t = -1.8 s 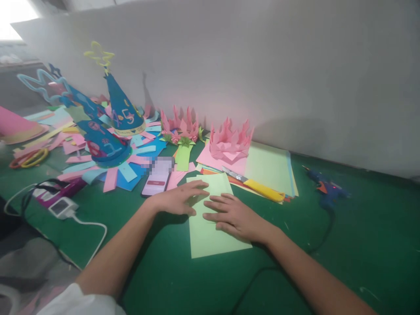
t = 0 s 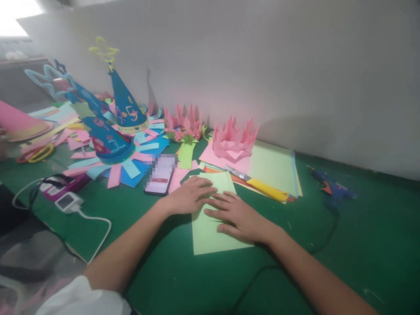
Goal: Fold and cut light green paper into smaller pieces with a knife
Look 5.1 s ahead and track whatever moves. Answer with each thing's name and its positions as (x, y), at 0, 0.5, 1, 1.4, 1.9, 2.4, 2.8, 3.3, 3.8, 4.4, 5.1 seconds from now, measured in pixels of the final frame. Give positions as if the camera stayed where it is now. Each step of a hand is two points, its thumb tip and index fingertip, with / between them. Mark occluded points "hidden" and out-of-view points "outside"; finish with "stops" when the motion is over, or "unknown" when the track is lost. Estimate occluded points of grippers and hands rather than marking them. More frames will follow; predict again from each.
yellow utility knife: (258, 184) (258, 184) (258, 184) (258, 184) (258, 184) (257, 185) (256, 183) (266, 200) (267, 206) (260, 214) (262, 212)
left hand: (207, 198)/(218, 192) (212, 194)/(217, 193) (226, 206)/(233, 203) (220, 196)/(233, 190) (226, 193)/(232, 183) (222, 203)/(223, 184) (215, 192)/(218, 186) (225, 194)/(217, 187) (222, 200)/(217, 185) (211, 183)/(213, 178) (220, 195)/(213, 178)
right hand: (216, 229)/(203, 213) (230, 222)/(223, 234) (228, 221)/(223, 233) (228, 221)/(223, 234) (227, 221)/(223, 234) (248, 185)/(243, 179) (253, 184)/(248, 176) (265, 202)/(258, 191) (268, 208)/(258, 197) (262, 221)/(245, 212) (258, 218)/(243, 209)

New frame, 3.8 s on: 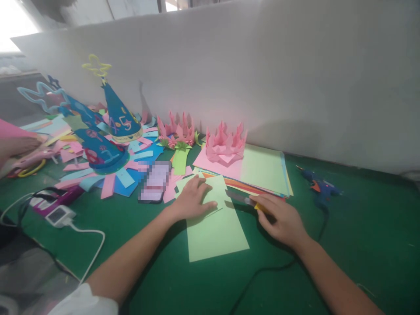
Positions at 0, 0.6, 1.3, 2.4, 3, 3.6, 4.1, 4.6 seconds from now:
yellow utility knife: (260, 207) (254, 216) (255, 214) (256, 216) (255, 213) (249, 209) (244, 206) (250, 208)
light green paper: (199, 199) (198, 199) (198, 200) (197, 201) (197, 201) (197, 202) (197, 201) (204, 209)
left hand: (216, 204)/(211, 189) (205, 188)/(207, 183) (214, 199)/(207, 183) (213, 198)/(207, 180) (214, 199)/(208, 180) (214, 199)/(208, 181) (215, 199)/(208, 181) (219, 204)/(209, 185)
right hand: (260, 210)/(250, 199) (256, 222)/(239, 215) (252, 220)/(237, 212) (247, 215)/(235, 208) (245, 213)/(234, 206) (239, 209)/(230, 201) (232, 205)/(226, 198) (239, 209)/(229, 203)

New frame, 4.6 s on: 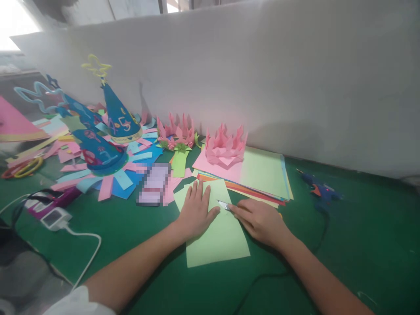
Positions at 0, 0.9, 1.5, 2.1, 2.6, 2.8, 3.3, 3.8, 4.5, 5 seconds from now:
yellow utility knife: (249, 213) (247, 214) (242, 210) (236, 202) (232, 199) (231, 199) (250, 190) (255, 192) stops
light green paper: (203, 213) (203, 213) (203, 213) (203, 213) (203, 213) (203, 214) (203, 212) (203, 213) (204, 215) (194, 222)
light green paper: (217, 240) (217, 240) (217, 240) (217, 240) (217, 240) (217, 240) (217, 240) (217, 240) (239, 190) (227, 195)
left hand: (219, 208)/(209, 188) (213, 208)/(206, 189) (212, 208)/(206, 189) (212, 208)/(205, 188) (213, 207)/(205, 187) (212, 207)/(205, 187) (212, 207)/(205, 186) (213, 206)/(206, 184) (211, 203)/(205, 190) (211, 202)/(212, 191)
right hand: (238, 214)/(229, 206) (241, 214)/(229, 207) (233, 209)/(226, 203) (225, 202)/(222, 199) (222, 198)/(218, 193) (222, 198)/(217, 192) (241, 188)/(237, 181) (229, 197)/(223, 186) (256, 184)/(265, 176) (251, 206)/(248, 201)

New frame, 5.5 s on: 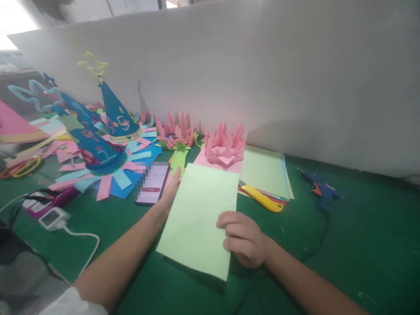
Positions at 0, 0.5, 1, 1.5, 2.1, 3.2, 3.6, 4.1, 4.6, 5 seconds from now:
light green paper: (202, 214) (210, 195) (213, 199) (212, 219) (219, 207) stops
left hand: (185, 168)/(203, 182) (206, 201)/(209, 186) (205, 215)/(215, 191) (212, 206)/(203, 205) (215, 199)/(208, 200) (214, 199)/(210, 189) (214, 196)/(208, 188) (210, 197)/(203, 195) (210, 198)/(207, 195) (210, 198)/(207, 195)
right hand: (231, 245)/(223, 251) (238, 195)/(234, 194) (237, 190)/(236, 181) (231, 197)/(231, 187) (224, 200)/(227, 180) (220, 201)/(225, 182) stops

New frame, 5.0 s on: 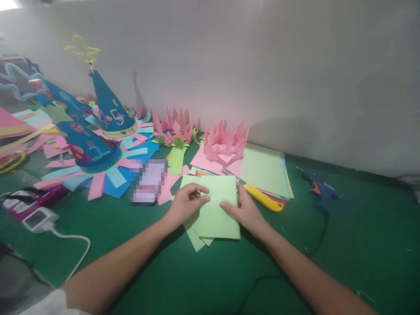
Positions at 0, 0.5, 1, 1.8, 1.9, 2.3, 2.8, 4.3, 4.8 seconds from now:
light green paper: (219, 207) (219, 206) (218, 206) (207, 204) (207, 204) (206, 204) (205, 204) (203, 203) (204, 207)
left hand: (209, 197)/(207, 193) (209, 197)/(206, 194) (208, 197)/(206, 194) (196, 195)/(197, 192) (195, 195)/(197, 193) (194, 195)/(196, 193) (194, 195)/(195, 194) (216, 195)/(216, 179) (200, 186)/(204, 174)
right hand: (221, 200)/(225, 181) (220, 200)/(225, 181) (220, 200)/(226, 180) (220, 207)/(209, 198) (219, 208)/(209, 198) (220, 206)/(215, 196) (219, 214)/(218, 215) (217, 227)/(226, 230) (217, 229)/(226, 231)

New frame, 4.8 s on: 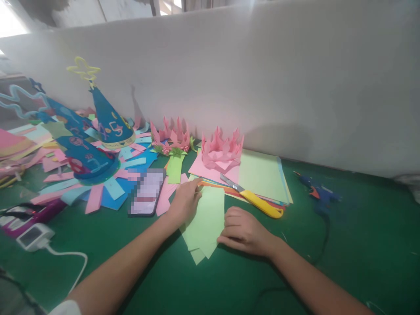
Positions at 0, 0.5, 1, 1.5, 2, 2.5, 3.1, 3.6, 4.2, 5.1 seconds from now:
yellow utility knife: (251, 198) (251, 198) (248, 195) (245, 201) (243, 216) (244, 214) (245, 218) stops
light green paper: (203, 216) (200, 210) (195, 209) (193, 210) (193, 212) (193, 210) (194, 205) (193, 211) stops
left hand: (199, 194)/(203, 182) (192, 190)/(195, 181) (204, 238)/(210, 212) (203, 244)/(204, 225) (196, 253)/(210, 211) (192, 240)/(204, 211) (202, 216)/(204, 205) (200, 219)/(206, 207) (202, 235)/(208, 206) (202, 228)/(208, 210)
right hand: (217, 240)/(226, 241) (234, 205)/(230, 202) (244, 197)/(240, 186) (245, 205)/(235, 195) (247, 219)/(234, 204) (248, 216)/(237, 205) (251, 221)/(236, 211) stops

